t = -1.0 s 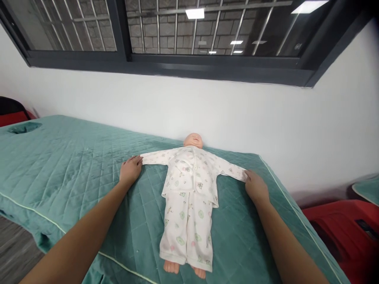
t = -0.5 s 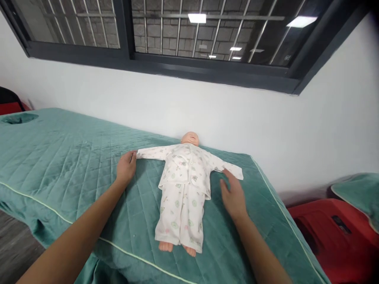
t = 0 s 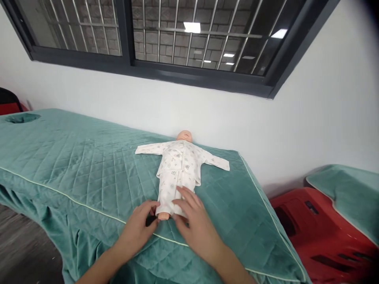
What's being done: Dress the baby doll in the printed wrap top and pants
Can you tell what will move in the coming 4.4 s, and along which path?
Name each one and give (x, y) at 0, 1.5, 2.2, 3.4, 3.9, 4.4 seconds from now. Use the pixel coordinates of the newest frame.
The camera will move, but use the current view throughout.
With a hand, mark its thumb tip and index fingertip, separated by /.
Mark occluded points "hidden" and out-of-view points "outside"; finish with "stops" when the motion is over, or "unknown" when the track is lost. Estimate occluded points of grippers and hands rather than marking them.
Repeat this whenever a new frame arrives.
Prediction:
left hand: (158, 217)/(162, 207) (173, 217)/(175, 217) (165, 181)/(166, 176) (161, 163)/(162, 171) (165, 158)/(164, 159) unknown
right hand: (180, 212)/(173, 202) (192, 218)/(193, 223) (209, 193)/(205, 188) (193, 169)/(191, 173) (208, 164)/(208, 165) (200, 157)/(201, 155)

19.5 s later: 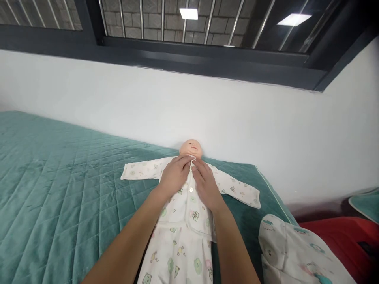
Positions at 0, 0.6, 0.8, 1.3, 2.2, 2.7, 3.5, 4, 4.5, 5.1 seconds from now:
left hand: (188, 162)/(196, 158) (192, 169)/(194, 170) (191, 169)/(193, 168) (192, 173)/(194, 171) (188, 184)/(191, 189) (188, 188)/(190, 188) (188, 191)/(192, 190) (189, 192)/(189, 190) (189, 192)/(189, 190) (189, 192)/(194, 191)
right hand: (194, 167)/(190, 161) (195, 185)/(195, 173) (195, 184)/(194, 171) (193, 185)/(192, 172) (195, 189)/(197, 180) (192, 187)/(196, 179) (194, 189)/(195, 178) (192, 188)/(194, 179) (192, 189)/(195, 179) (195, 192)/(196, 179)

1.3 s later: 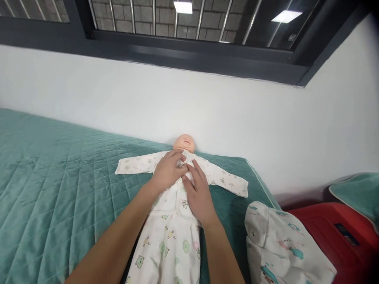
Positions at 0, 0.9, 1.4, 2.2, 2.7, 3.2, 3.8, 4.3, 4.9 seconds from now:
left hand: (184, 166)/(186, 164) (179, 175)/(182, 180) (179, 179)/(182, 179) (180, 181)/(183, 180) (180, 182)/(181, 180) (180, 182)/(180, 181) (180, 183)/(185, 181) (181, 181)/(183, 181) (183, 185)/(183, 179)
right hand: (185, 176)/(184, 164) (186, 180)/(188, 171) (184, 178)/(187, 171) (185, 180)/(186, 170) (184, 179)/(186, 170) (184, 180)/(186, 171) (186, 182)/(187, 171) (184, 177)/(187, 177) (194, 173)/(198, 173)

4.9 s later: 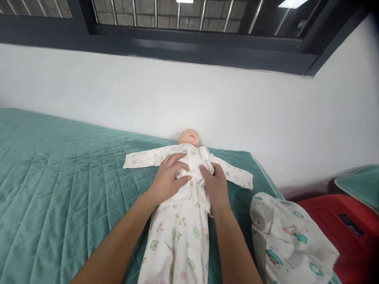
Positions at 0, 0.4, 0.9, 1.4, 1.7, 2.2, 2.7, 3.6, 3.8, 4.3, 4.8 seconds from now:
white printed baby top: (187, 174) (184, 171) (184, 171) (186, 173) (185, 169) (185, 169) (187, 172) (162, 173) stops
baby doll: (184, 190) (184, 190) (184, 190) (184, 190) (184, 190) (184, 190) (185, 190) (188, 187) (190, 187) stops
left hand: (190, 177)/(190, 172) (157, 153)/(156, 155) (165, 158)/(163, 163) (154, 156)/(155, 153) (163, 156)/(167, 150) (157, 154)/(162, 147) (152, 154)/(156, 149) (150, 152)/(154, 148) (148, 152)/(153, 148) (148, 156)/(151, 152) (152, 156)/(157, 145)
right hand: (201, 165)/(204, 166) (208, 166)/(214, 162) (205, 167)/(208, 166) (223, 171)/(225, 162) (210, 168)/(209, 157) (210, 155)/(205, 152) (220, 155)/(214, 154) (159, 157)/(155, 152) (164, 153)/(161, 149) (165, 152)/(162, 149) (206, 152)/(204, 150)

